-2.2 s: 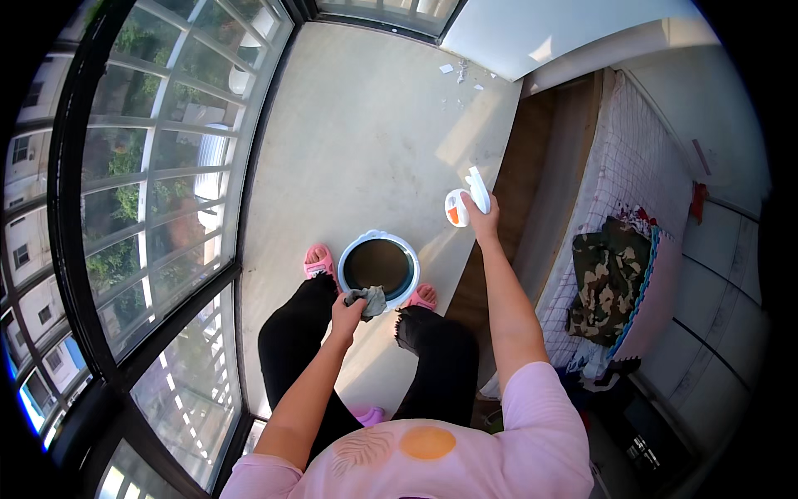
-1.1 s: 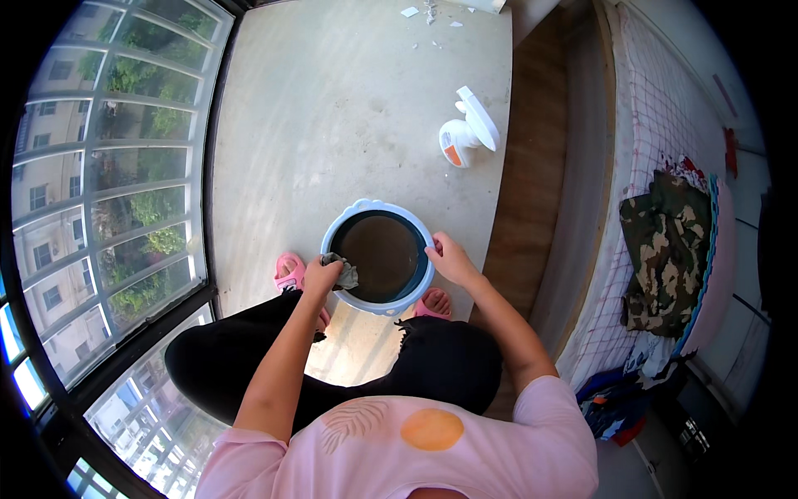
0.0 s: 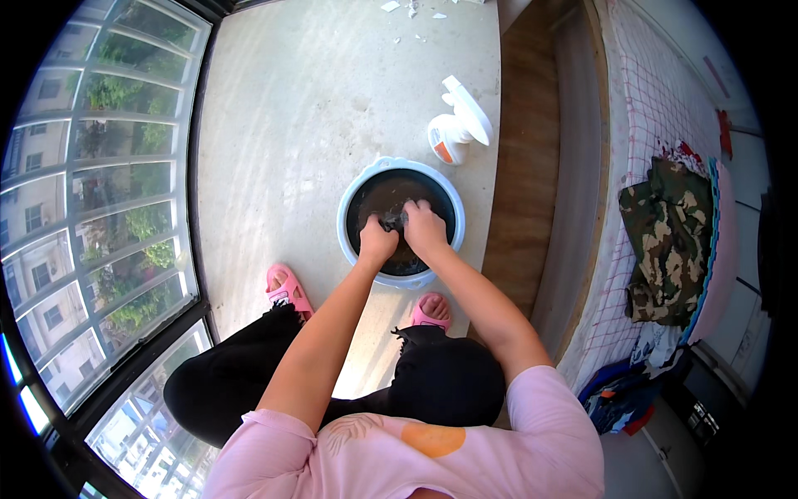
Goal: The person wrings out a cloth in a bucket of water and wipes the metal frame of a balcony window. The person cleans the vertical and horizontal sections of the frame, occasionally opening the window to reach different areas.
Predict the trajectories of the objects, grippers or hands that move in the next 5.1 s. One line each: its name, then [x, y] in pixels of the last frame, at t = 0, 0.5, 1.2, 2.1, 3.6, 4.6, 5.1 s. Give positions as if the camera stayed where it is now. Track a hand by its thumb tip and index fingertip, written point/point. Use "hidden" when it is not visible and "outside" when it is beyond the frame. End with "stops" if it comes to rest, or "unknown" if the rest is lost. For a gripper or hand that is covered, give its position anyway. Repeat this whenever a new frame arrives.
gray cloth: [394, 221] [393, 232] [395, 230] [396, 239] [393, 223] [403, 218] [404, 219]
left hand: [390, 229]/[380, 217] [372, 216]/[385, 213] [386, 219]/[382, 222] [382, 234]/[369, 236] [388, 212]/[389, 217] [393, 224]/[389, 218] [399, 228]/[394, 222]
right hand: [409, 219]/[407, 211] [417, 258]/[418, 244] [407, 221]/[416, 215] [401, 272]/[400, 265] [403, 213]/[411, 207] [405, 223]/[403, 222] [410, 216]/[403, 215]

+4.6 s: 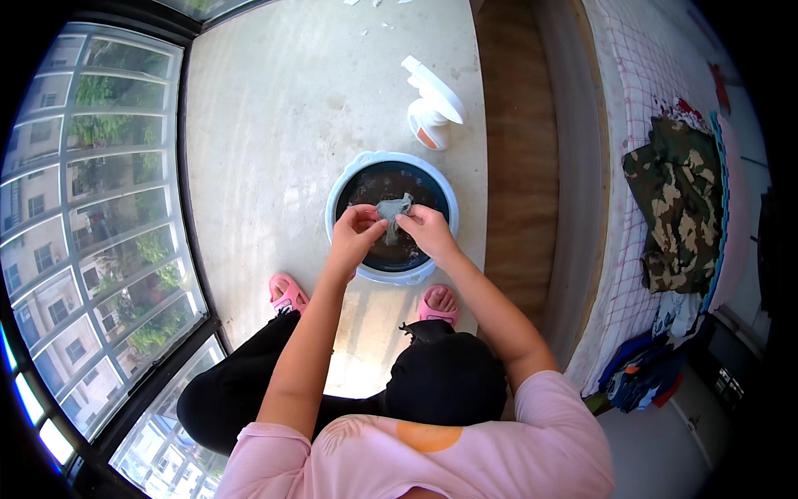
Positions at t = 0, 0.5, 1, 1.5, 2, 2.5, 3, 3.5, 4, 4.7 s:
left hand: [383, 221]/[379, 214] [390, 223]/[385, 219] [362, 214]/[363, 211] [361, 215]/[362, 219] [384, 218]/[386, 233] [375, 225]/[383, 219] [354, 226]/[354, 232] [378, 206]/[386, 206] [391, 208]/[390, 208] [387, 236]/[387, 226]
right hand: [396, 218]/[395, 217] [400, 210]/[393, 209] [418, 206]/[418, 204] [425, 209]/[423, 196] [391, 207]/[404, 204] [412, 209]/[411, 184] [416, 233]/[418, 223] [396, 218]/[402, 214] [410, 228]/[419, 217] [423, 206]/[417, 207]

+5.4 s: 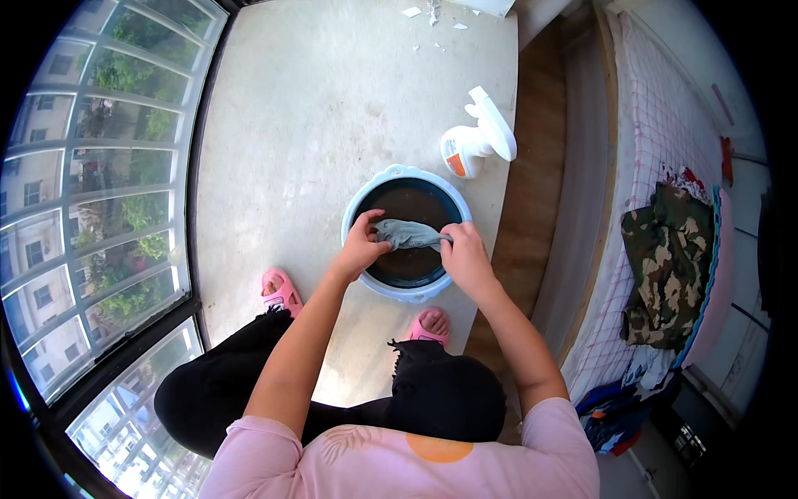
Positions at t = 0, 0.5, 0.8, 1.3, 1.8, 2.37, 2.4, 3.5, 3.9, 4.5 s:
gray cloth: [407, 235] [400, 227] [399, 224] [406, 235] [401, 236] [421, 252] [420, 252] [419, 233] [407, 243] [412, 236]
left hand: [390, 244]/[385, 213] [385, 215]/[389, 213] [394, 215]/[399, 221] [404, 241]/[400, 220] [388, 244]/[386, 229] [393, 205]/[401, 207] [392, 205]/[400, 206] [410, 238]/[416, 217] [399, 235]/[398, 219] [403, 244]/[397, 237]
right hand: [446, 244]/[446, 232] [414, 224]/[412, 214] [382, 242]/[393, 247] [417, 237]/[413, 219] [409, 256]/[414, 247] [440, 301]/[436, 291] [441, 308]/[438, 297] [423, 238]/[433, 213] [426, 241]/[427, 237] [419, 239]/[419, 229]

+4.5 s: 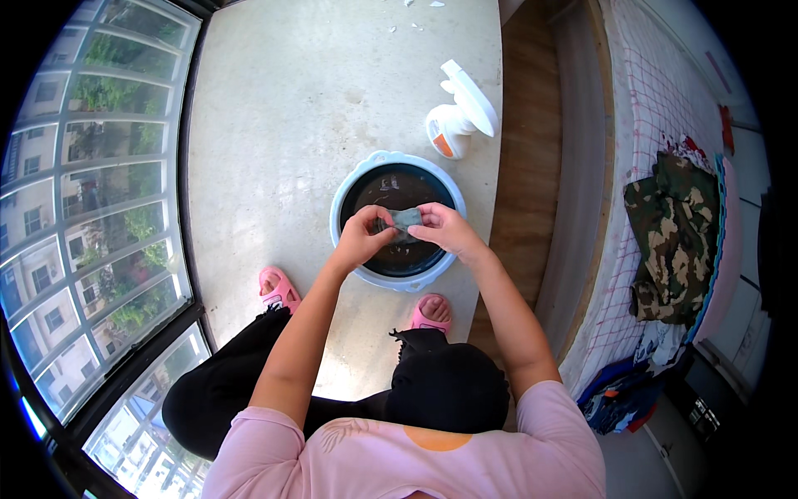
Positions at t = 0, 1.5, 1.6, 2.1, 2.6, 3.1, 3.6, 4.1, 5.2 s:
gray cloth: [404, 223] [389, 237] [398, 235] [411, 233] [394, 212] [393, 232] [383, 244] [379, 220] [394, 220]
left hand: [395, 231]/[389, 225] [393, 217]/[397, 216] [388, 215]/[395, 216] [398, 240]/[395, 229] [389, 200]/[393, 199] [385, 207]/[378, 217] [369, 218]/[383, 217] [368, 212]/[360, 199] [383, 234]/[380, 213]
right hand: [412, 225]/[411, 215] [385, 207]/[396, 222] [402, 201]/[414, 209] [415, 226]/[411, 230] [397, 204]/[406, 207] [394, 202]/[408, 215] [416, 217]/[410, 212] [410, 220]/[409, 206] [409, 224]/[408, 207]

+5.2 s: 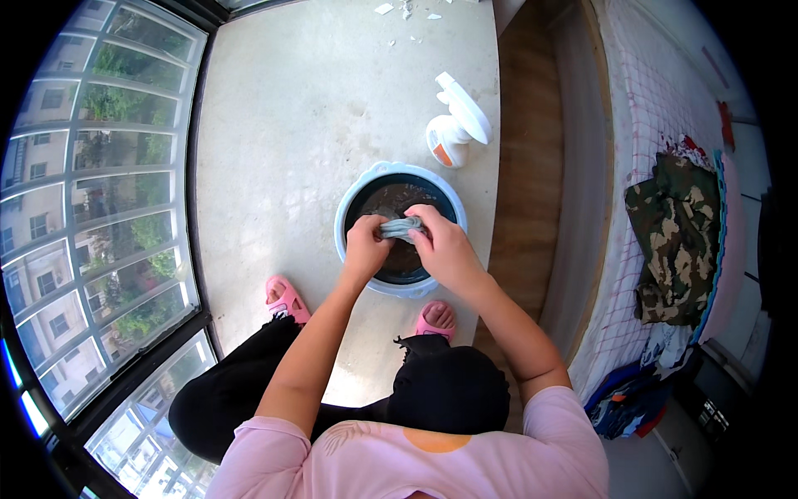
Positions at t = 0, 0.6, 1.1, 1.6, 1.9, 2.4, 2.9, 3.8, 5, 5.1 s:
gray cloth: [399, 228] [421, 232] [431, 260] [402, 229] [408, 216] [380, 282] hidden hidden hidden hidden
left hand: [389, 242]/[386, 222] [397, 231]/[396, 222] [437, 263]/[408, 253] [390, 213]/[395, 232] [401, 197]/[399, 217] [318, 300]/[351, 277] unknown
right hand: [414, 231]/[412, 214] [409, 243]/[409, 246] [394, 284]/[396, 274] [403, 216]/[408, 217] [409, 226]/[405, 204] [458, 221]/[411, 213] unknown

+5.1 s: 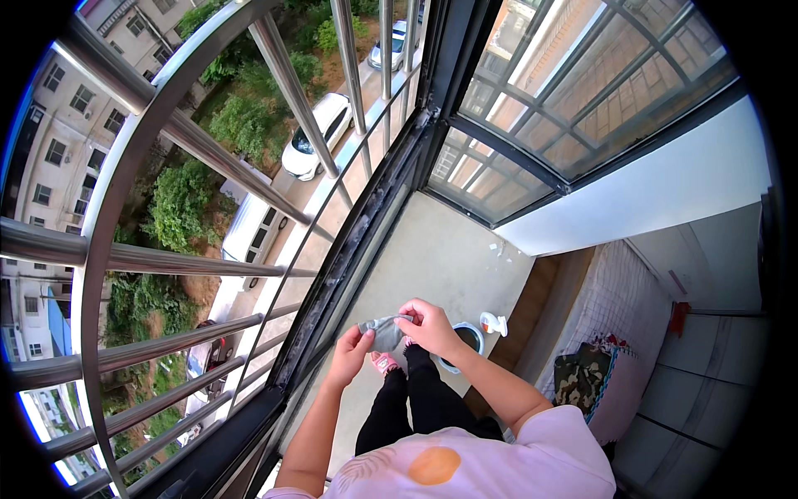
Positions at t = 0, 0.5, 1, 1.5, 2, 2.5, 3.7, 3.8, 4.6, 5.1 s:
gray cloth: [385, 333] [400, 283] [429, 97] outside outside outside [423, 57] [428, 53] [422, 117] [429, 83]
left hand: [371, 331]/[376, 331] [387, 276]/[391, 267] [413, 86]/[411, 81] outside outside outside [424, 55]/[421, 52] [426, 49]/[421, 47] [416, 110]/[412, 111] [425, 77]/[420, 77]
right hand: [398, 319]/[401, 314] [423, 282]/[424, 273] [486, 252]/[484, 247] [504, 251]/[503, 247] [502, 241]/[501, 239] [513, 251]/[510, 248] [507, 260]/[505, 258] [507, 259]/[505, 257] [497, 269]/[495, 266] [494, 268]/[491, 266]

